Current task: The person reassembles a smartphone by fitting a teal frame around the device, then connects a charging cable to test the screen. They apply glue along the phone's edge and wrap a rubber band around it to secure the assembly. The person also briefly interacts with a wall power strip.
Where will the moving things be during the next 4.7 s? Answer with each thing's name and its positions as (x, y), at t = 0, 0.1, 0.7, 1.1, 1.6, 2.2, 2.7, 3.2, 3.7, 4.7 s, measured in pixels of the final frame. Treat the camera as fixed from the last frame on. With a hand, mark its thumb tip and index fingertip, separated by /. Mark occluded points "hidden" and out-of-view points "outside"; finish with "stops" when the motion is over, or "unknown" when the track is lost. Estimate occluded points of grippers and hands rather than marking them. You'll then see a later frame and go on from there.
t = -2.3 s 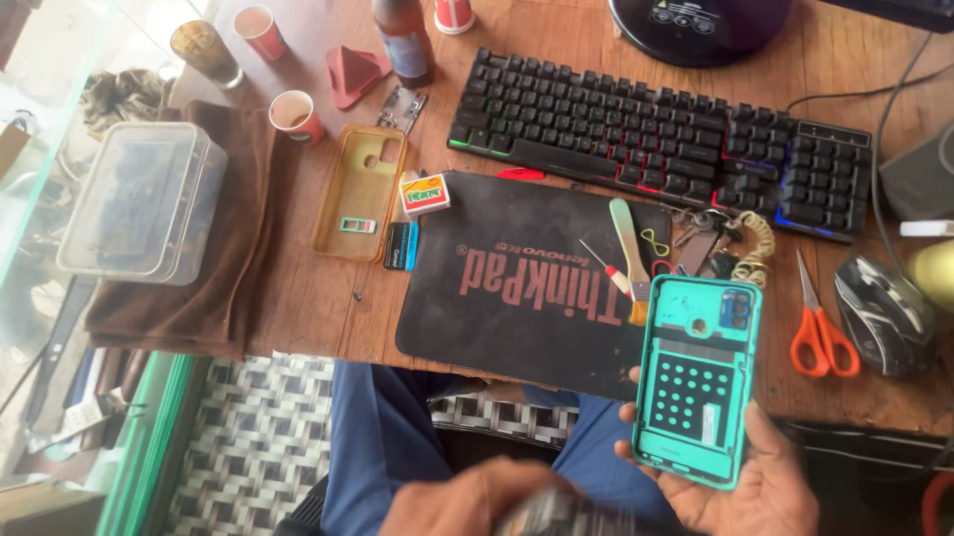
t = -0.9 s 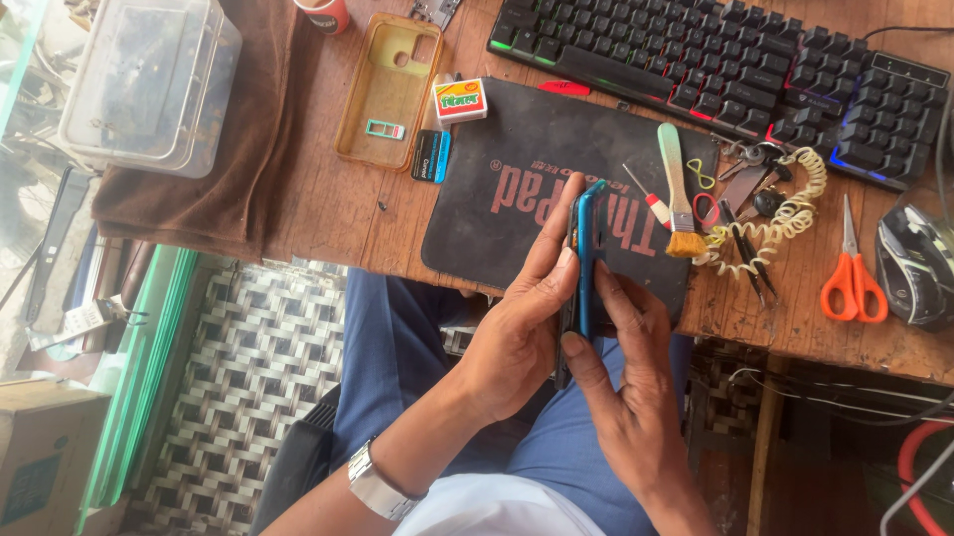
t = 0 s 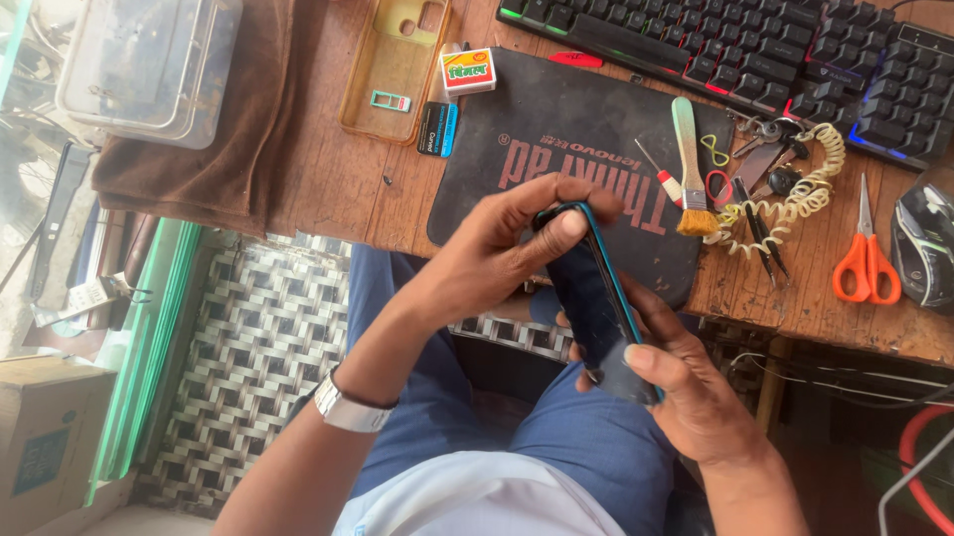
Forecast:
black-screen smartphone: (593, 305) (599, 307) (580, 272) (581, 273) (573, 266) (550, 256) (578, 257) (575, 236) (573, 239) (541, 233)
teal phone back frame: (613, 295) (617, 295) (597, 269) (587, 255) (581, 256) (560, 245) (580, 234) (574, 204) (565, 236) (558, 222)
left hand: (581, 221)/(608, 209) (579, 229)/(597, 222) (568, 227)/(573, 222) (573, 257)/(578, 231) (552, 242)/(558, 230) (514, 223)/(516, 212) (479, 220)/(478, 202) (453, 209)/(462, 193) (546, 282)/(541, 247) (566, 271)/(565, 229)
right hand: (637, 352)/(604, 270) (645, 351)/(604, 274) (583, 287)/(605, 243) (592, 266)/(609, 232) (598, 264)/(610, 247) (609, 272)/(636, 256) (664, 265)/(690, 269) (649, 266)/(703, 219) (635, 198)/(640, 180) (582, 255)/(594, 241)

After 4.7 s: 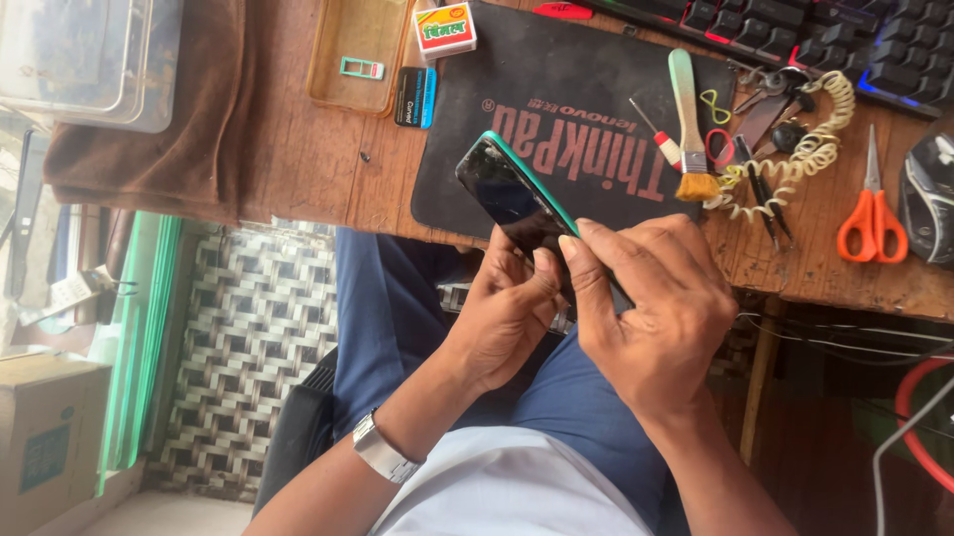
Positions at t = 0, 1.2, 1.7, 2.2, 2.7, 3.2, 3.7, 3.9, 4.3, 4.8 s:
black-screen smartphone: (529, 216) (532, 182) (518, 172) (519, 127) (527, 159) (516, 172) (525, 202) (500, 193) (500, 227) (484, 213)
teal phone back frame: (547, 203) (554, 168) (534, 154) (517, 126) (526, 159) (516, 172) (531, 222) (504, 208) (505, 245) (481, 219)
left hand: (558, 254)/(556, 208) (557, 229)/(550, 177) (548, 205)/(529, 139) (529, 144)/(522, 109) (537, 145)/(527, 116) (522, 158)/(516, 127) (509, 176)/(505, 158) (478, 173)/(512, 187) (475, 231)/(498, 211) (507, 199)/(511, 172)
right hand: (573, 240)/(586, 224) (565, 222)/(616, 143) (583, 222)/(611, 220) (647, 286)/(664, 260) (864, 412)/(874, 402) (905, 452)/(923, 446) (861, 458)/(873, 458) (846, 459)/(856, 455) (853, 476)/(871, 468) (869, 479)/(891, 472)

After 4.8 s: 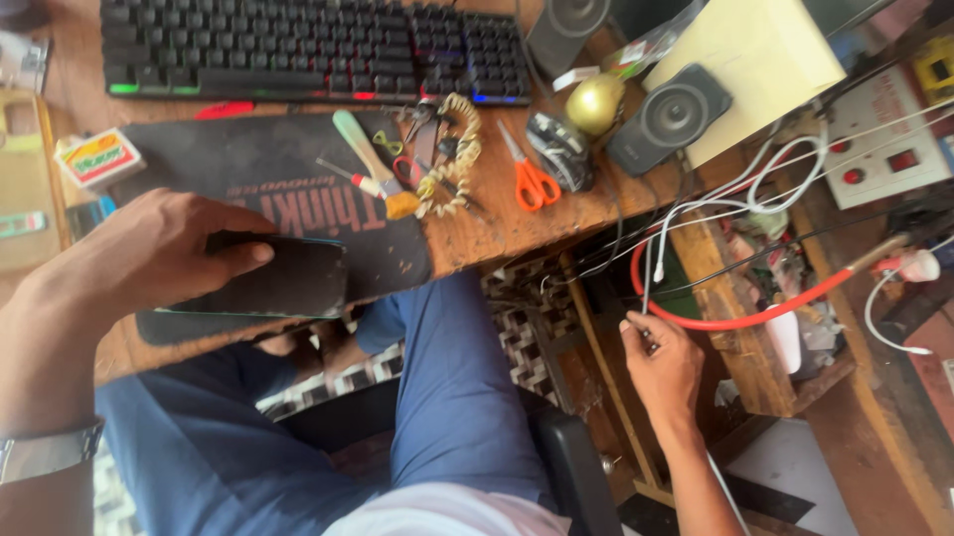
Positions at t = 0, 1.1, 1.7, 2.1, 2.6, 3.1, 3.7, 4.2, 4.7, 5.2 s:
black-screen smartphone: (256, 277) (252, 256) (267, 250) (267, 250) (279, 259) (252, 251) (252, 251) (252, 251) (276, 251) (319, 258)
teal phone back frame: (256, 283) (252, 272) (267, 265) (267, 265) (282, 275) (247, 265) (247, 265) (247, 265) (271, 260) (320, 264)
white charging cable: (644, 243) (644, 243) (632, 235) (632, 245) (603, 295) (564, 287) (523, 339) (525, 314) (543, 316) (550, 294)
left hand: (263, 253)/(259, 231) (239, 217)/(254, 210) (254, 203)/(265, 204) (251, 208)/(262, 208) (297, 244)/(281, 217) (350, 326)/(347, 313) (444, 359)/(450, 348) (437, 366)/(439, 349) (329, 330)/(335, 206) (368, 309)/(368, 221)
right hand: (626, 324)/(634, 312) (590, 243)/(596, 223) (621, 221)/(635, 214) (625, 239)/(628, 238) (566, 297)/(561, 305) (539, 329)/(540, 334) (530, 310)/(507, 325) (399, 326)/(395, 305) (407, 305)/(406, 281) (410, 291)/(411, 274)

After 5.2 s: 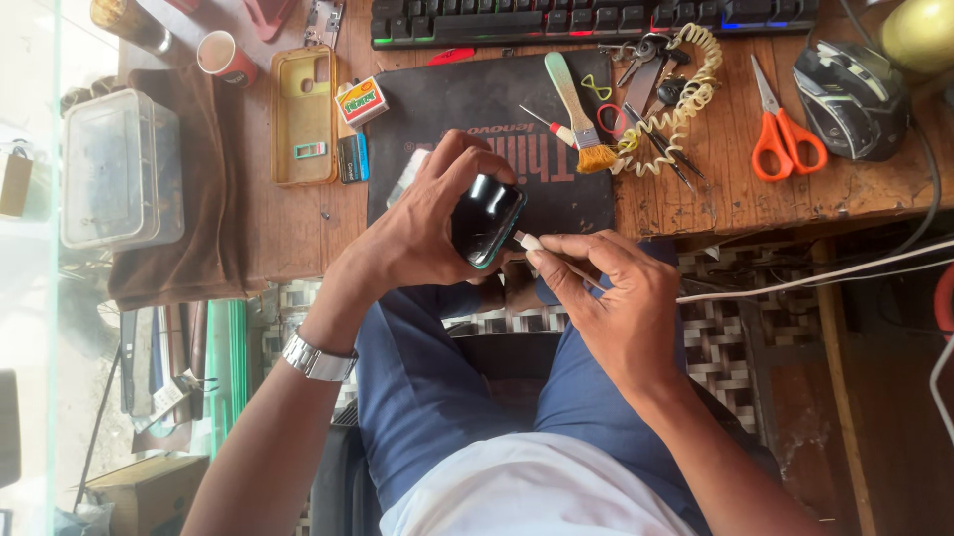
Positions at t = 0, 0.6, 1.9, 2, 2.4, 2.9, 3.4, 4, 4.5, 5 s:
black-screen smartphone: (465, 208) (473, 211) (462, 196) (464, 193) (469, 185) (435, 162) (430, 159) stops
teal phone back frame: (465, 214) (472, 216) (458, 203) (460, 200) (466, 200) (431, 177) (427, 173) stops
white charging cable: (701, 298) (703, 301) (681, 301) (691, 301) (712, 287) (640, 250) (708, 252) stops
left hand: (501, 265)/(511, 177) (508, 265)/(521, 178) (510, 259)/(525, 185) (522, 260)/(531, 180) (490, 270)/(491, 131) (424, 229)/(374, 106) (413, 199)/(354, 96) (406, 198)/(388, 148) (405, 204)/(388, 157) (402, 196)/(363, 103)
right hand: (538, 257)/(544, 239) (536, 254)/(543, 239) (532, 241)/(533, 227) (536, 235)/(540, 224) (545, 225)/(548, 206) (509, 222)/(534, 155) (510, 232)/(496, 183) (487, 228)/(464, 209) (491, 231)/(467, 222) (471, 228)/(492, 140)

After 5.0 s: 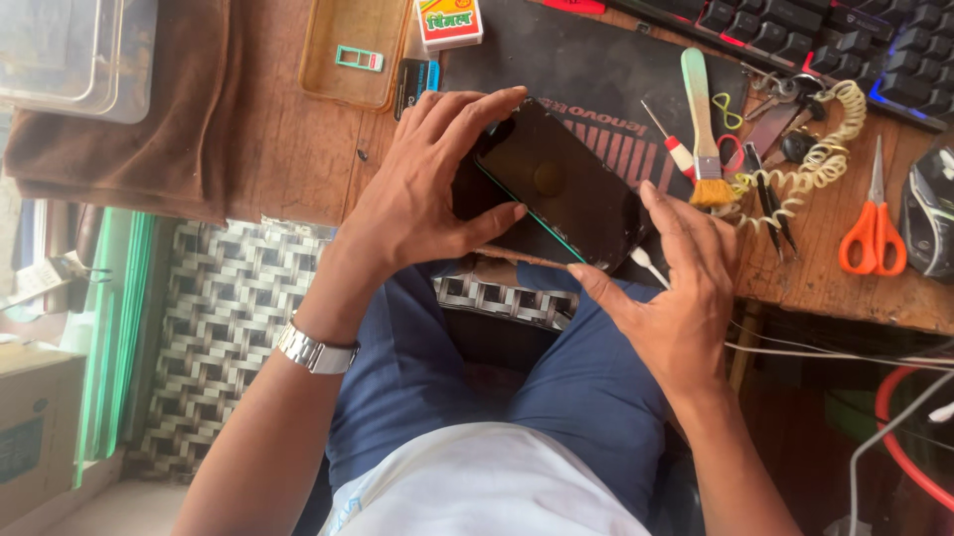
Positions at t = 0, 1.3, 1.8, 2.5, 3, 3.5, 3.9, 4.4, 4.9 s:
black-screen smartphone: (560, 185) (571, 172) (572, 171) (573, 169) (575, 170) (571, 176) (560, 175) (530, 181) (529, 184)
teal phone back frame: (549, 199) (562, 185) (561, 183) (563, 181) (564, 182) (560, 190) (549, 189) (524, 195) (520, 200)
left hand: (516, 215)/(521, 92) (517, 210)/(520, 61) (524, 204)/(524, 58) (526, 204)/(527, 59) (524, 206)/(527, 59) (519, 208)/(525, 61) (514, 211)/(509, 45) (488, 218)/(486, 72) (488, 218)/(484, 74)
right hand: (576, 270)/(647, 188) (583, 268)/(652, 227) (585, 271)/(651, 225) (586, 269)/(654, 223) (586, 270)/(655, 222) (587, 271)/(654, 223) (577, 269)/(642, 216) (559, 272)/(626, 211) (551, 274)/(612, 206)

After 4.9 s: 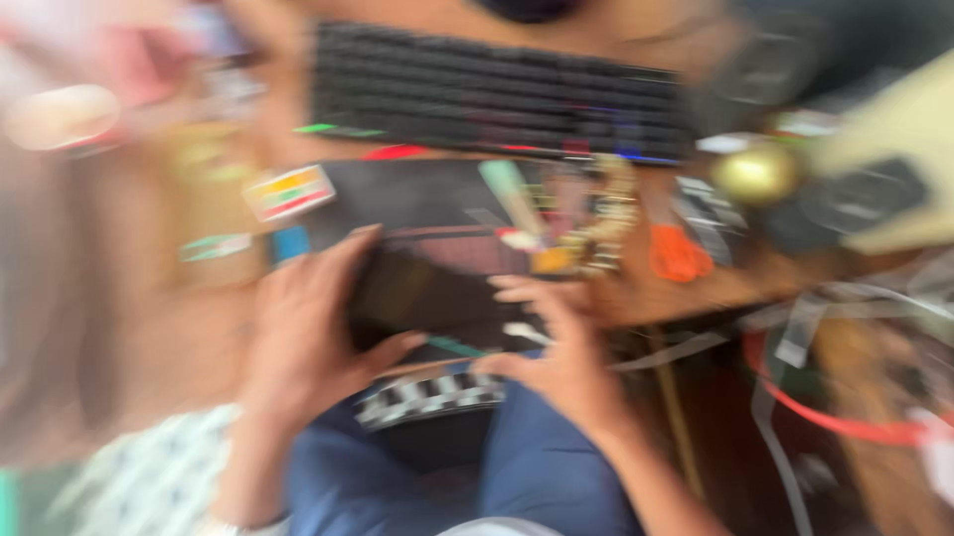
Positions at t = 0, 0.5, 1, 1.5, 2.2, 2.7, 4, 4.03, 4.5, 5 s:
black-screen smartphone: (432, 302) (433, 300) (416, 288) (420, 292) (450, 305) (441, 314) (441, 303) (439, 304) (429, 331) (407, 319)
teal phone back frame: (429, 317) (430, 315) (410, 302) (413, 310) (452, 324) (444, 328) (441, 328) (439, 328) (418, 349) (401, 343)
left hand: (408, 341)/(365, 233) (415, 342)/(368, 227) (407, 335)/(369, 224) (387, 344)/(368, 225) (388, 321)/(398, 289) (379, 319)/(392, 290) (392, 323)/(396, 285) (396, 324)/(394, 286) (400, 322)/(386, 296) (377, 317)/(367, 289)
right hand: (478, 367)/(504, 296) (484, 362)/(510, 282) (426, 337)/(434, 246) (441, 337)/(441, 257) (469, 325)/(462, 267) (493, 346)/(491, 317) (502, 346)/(507, 336) (499, 348)/(505, 337) (354, 272)/(353, 259) (221, 238)/(218, 210)

